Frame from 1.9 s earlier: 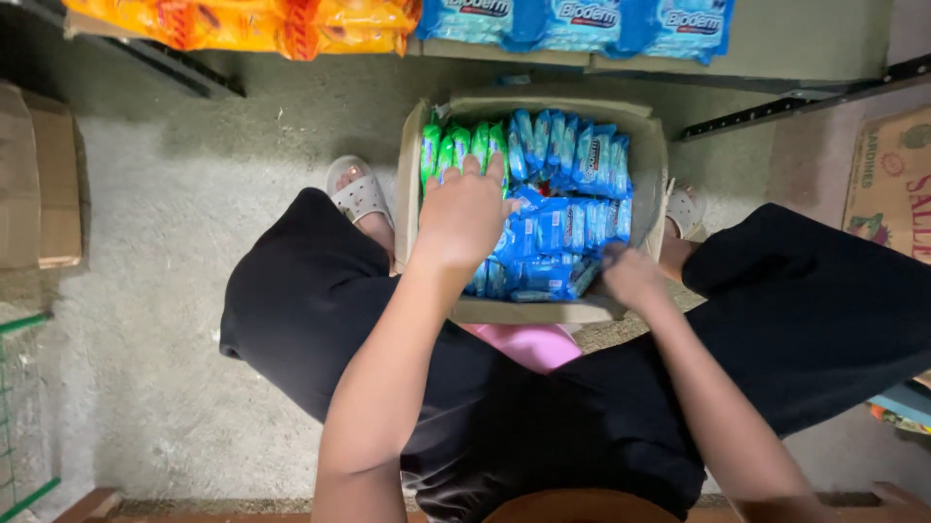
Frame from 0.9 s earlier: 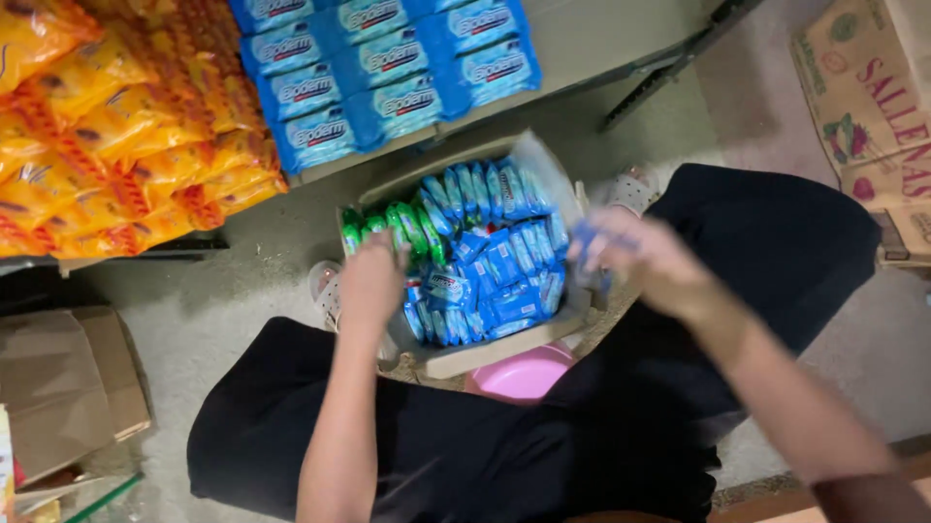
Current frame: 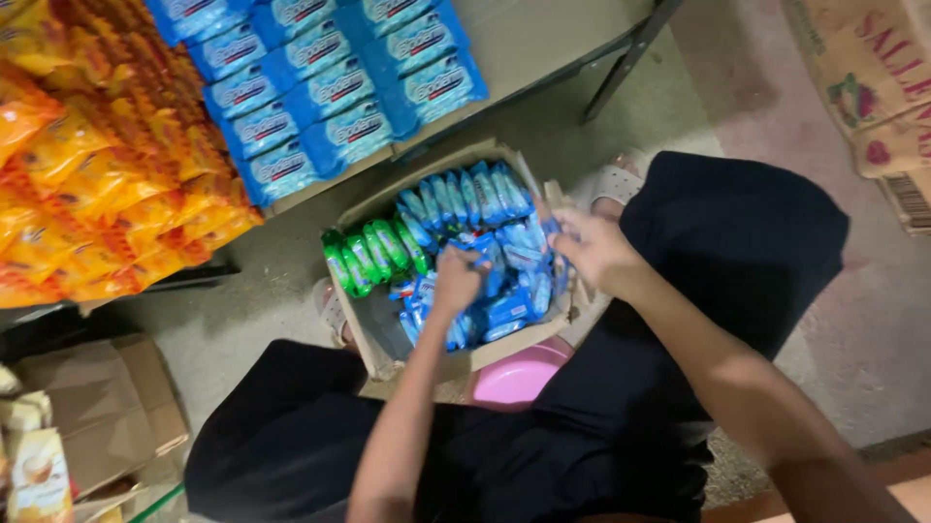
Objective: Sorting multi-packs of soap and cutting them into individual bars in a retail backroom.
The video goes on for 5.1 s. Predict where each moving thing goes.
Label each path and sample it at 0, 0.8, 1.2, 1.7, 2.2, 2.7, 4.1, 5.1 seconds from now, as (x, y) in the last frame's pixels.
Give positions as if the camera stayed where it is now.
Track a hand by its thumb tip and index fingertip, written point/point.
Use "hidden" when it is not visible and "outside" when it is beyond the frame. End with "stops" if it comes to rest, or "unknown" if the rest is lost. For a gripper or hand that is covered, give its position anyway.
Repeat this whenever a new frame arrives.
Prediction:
blue-handled scissors: (553, 232) (553, 275) (553, 293) stops
blue Bioderm soap strip: (477, 266) (394, 330) (438, 246) (410, 286) (391, 260) (294, 276) (389, 185) (399, 183)
left hand: (486, 267)/(478, 262) (268, 327)/(296, 334) (375, 286)/(368, 269) (403, 273)/(446, 257) (416, 261)/(431, 245) (263, 244)/(255, 219) (197, 236)/(226, 221) (245, 242)/(254, 241)
right hand: (552, 241)/(543, 227) (486, 333)/(468, 294) (468, 233)/(465, 210) (409, 230)/(415, 233) (408, 185)/(383, 200) (388, 333)/(377, 310) (582, 74)/(560, 88) (582, 56)/(558, 71)

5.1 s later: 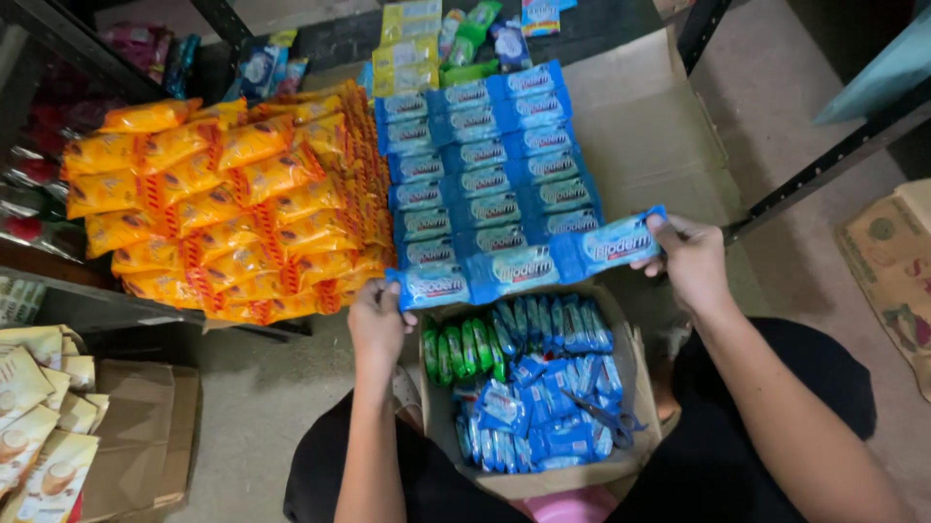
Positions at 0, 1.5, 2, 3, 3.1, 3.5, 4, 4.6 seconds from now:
blue Bioderm soap strip: (524, 266) (486, 171) (488, 169) (479, 175) (479, 175) hidden hidden hidden
blue Bioderm soap strip: (585, 323) (585, 323) (585, 323) (585, 323) (585, 323) (585, 323) (558, 335) (559, 347)
left hand: (392, 287)/(398, 288) (403, 184)/(398, 185) (407, 181)/(402, 178) (460, 202)/(459, 171) (447, 232)/(450, 198) (405, 311)/(408, 296) (429, 314)/(430, 302) (460, 324)/(455, 321)
right hand: (658, 217)/(639, 224) (588, 150)/(581, 154) (589, 149)/(586, 150) (543, 180)/(536, 156) (573, 186)/(563, 174) (608, 278)/(598, 276) (546, 363)/(583, 328) (550, 375)/(574, 348)

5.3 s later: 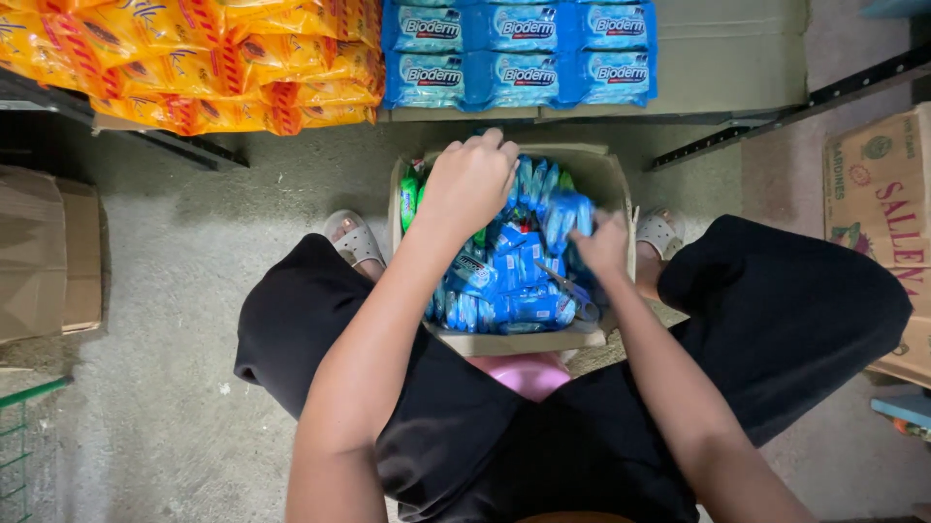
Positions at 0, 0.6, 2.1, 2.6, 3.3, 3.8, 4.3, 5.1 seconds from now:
blue-handled scissors: (570, 289) (570, 289) (584, 253) (596, 214) (584, 226) (601, 228) (593, 228) (588, 230)
blue Bioderm soap strip: (567, 219) (550, 209) (475, 199) (457, 196) (457, 210) (465, 217) (472, 224) (476, 229)
short blue Bioderm soap pack section: hidden hidden (479, 94) (472, 88) (491, 93) (504, 108) (517, 118) (522, 126)
left hand: (513, 166)/(503, 164) (564, 241)/(550, 199) (502, 149)/(498, 131) (502, 156)/(490, 134) (502, 176)/(493, 159) (512, 186)/(505, 167) (527, 195)/(522, 178) (530, 204)/(525, 186)
right hand: (572, 232)/(591, 220) (556, 209)/(553, 189) (584, 288)/(562, 235) (595, 274)/(564, 211) (600, 289)/(569, 236) (615, 276)/(582, 237) (602, 272)/(573, 238) (598, 272)/(568, 241)

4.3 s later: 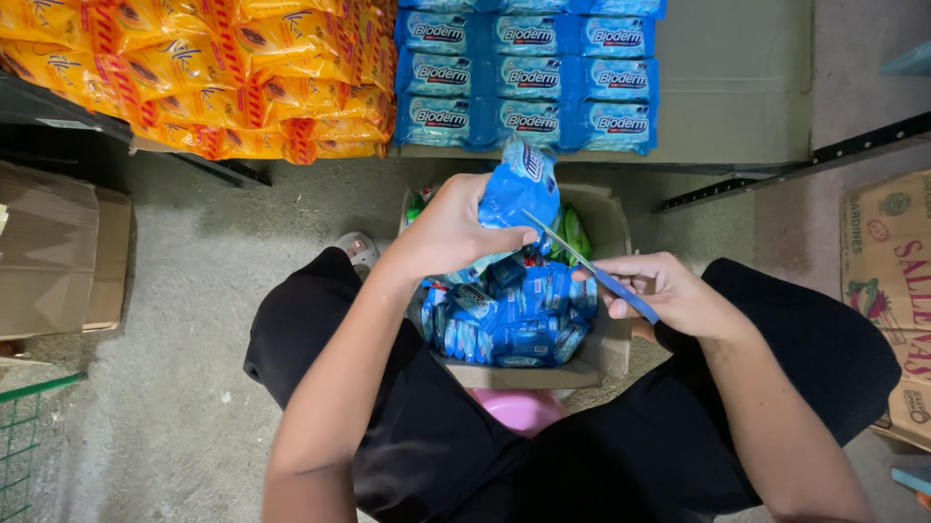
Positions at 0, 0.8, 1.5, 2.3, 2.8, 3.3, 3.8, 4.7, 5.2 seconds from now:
blue-handled scissors: (598, 273) (592, 275) (584, 275) (585, 276) (582, 277) (578, 278) (574, 279) stops
blue Bioderm soap strip: (483, 259) (485, 264) (485, 270) (489, 276) (494, 280) (500, 284) stops
short blue Bioderm soap pack section: (528, 167) (533, 174) (530, 183) (538, 188) (546, 192) (556, 198) (549, 209) (556, 214) (556, 215)
left hand: (534, 239)/(530, 222) (537, 247)/(533, 229) (536, 251)/(537, 230) (542, 260)/(540, 239) (546, 268)/(545, 249) (549, 276)/(542, 258) (548, 278)/(545, 261) (551, 283)/(551, 265) (552, 285)/(554, 268)
right hand: (606, 316)/(580, 279) (601, 315)/(574, 282) (602, 319)/(572, 281) (604, 320)/(574, 287) (610, 322)/(571, 284) (614, 326)/(570, 289) (608, 327)/(567, 291) stops

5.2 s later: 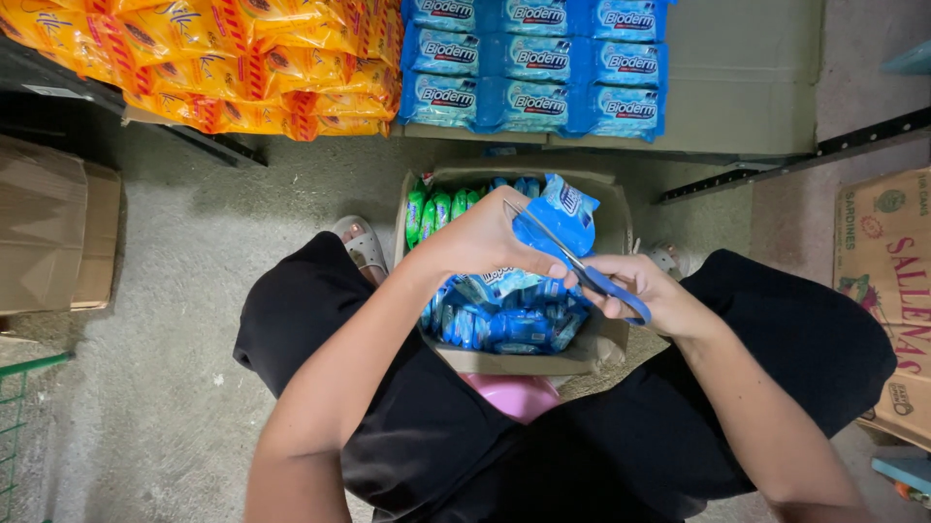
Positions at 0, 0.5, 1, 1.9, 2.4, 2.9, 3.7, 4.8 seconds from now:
blue Bioderm soap strip: (505, 279) (506, 284) (505, 286) (509, 289) (509, 290) (510, 291) (509, 294) (515, 229)
short blue Bioderm soap pack section: (566, 205) (566, 212) (562, 215) (566, 223) (565, 228) (568, 231) (572, 233) (581, 267)
left hand: (559, 276)/(562, 259) (561, 284)/(561, 265) (557, 289)/(562, 262) (556, 299)/(571, 261) (556, 303)/(576, 267) (558, 303)/(583, 265) (553, 311)/(586, 266) (551, 191)/(539, 180)
right hand: (608, 318)/(570, 290) (604, 317)/(579, 297) (596, 318)/(585, 303) (595, 320)/(569, 295) (595, 321)/(568, 292) (595, 317)/(574, 298) (592, 319)/(571, 300) (554, 284)/(558, 288)

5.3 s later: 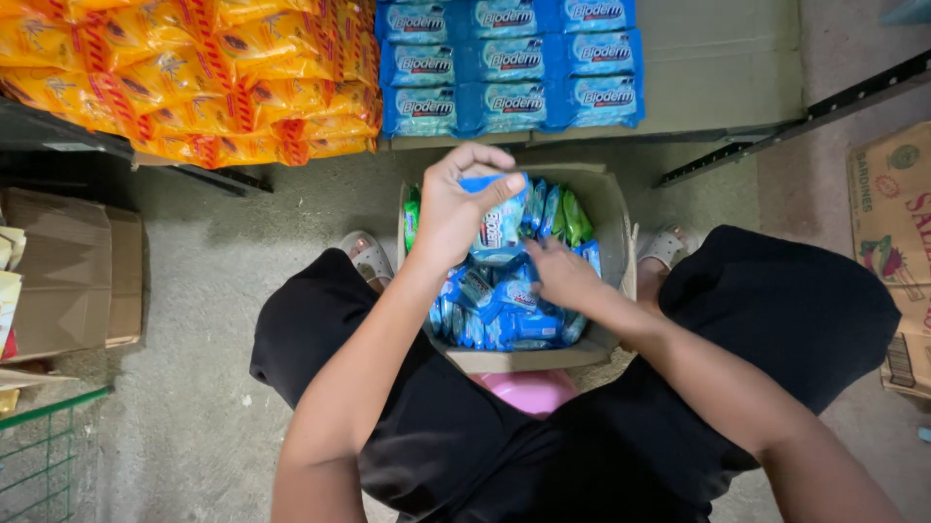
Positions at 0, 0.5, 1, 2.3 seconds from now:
blue Bioderm soap strip: (498, 228) (475, 229) (488, 201) (595, 187)
left hand: (521, 181)/(510, 167) (380, 135)/(373, 133) (323, 126)/(296, 146) (475, 178)/(488, 180)
right hand: (533, 288)/(532, 248) (521, 272)/(506, 250) (591, 249)/(588, 218) (740, 130)/(710, 137)

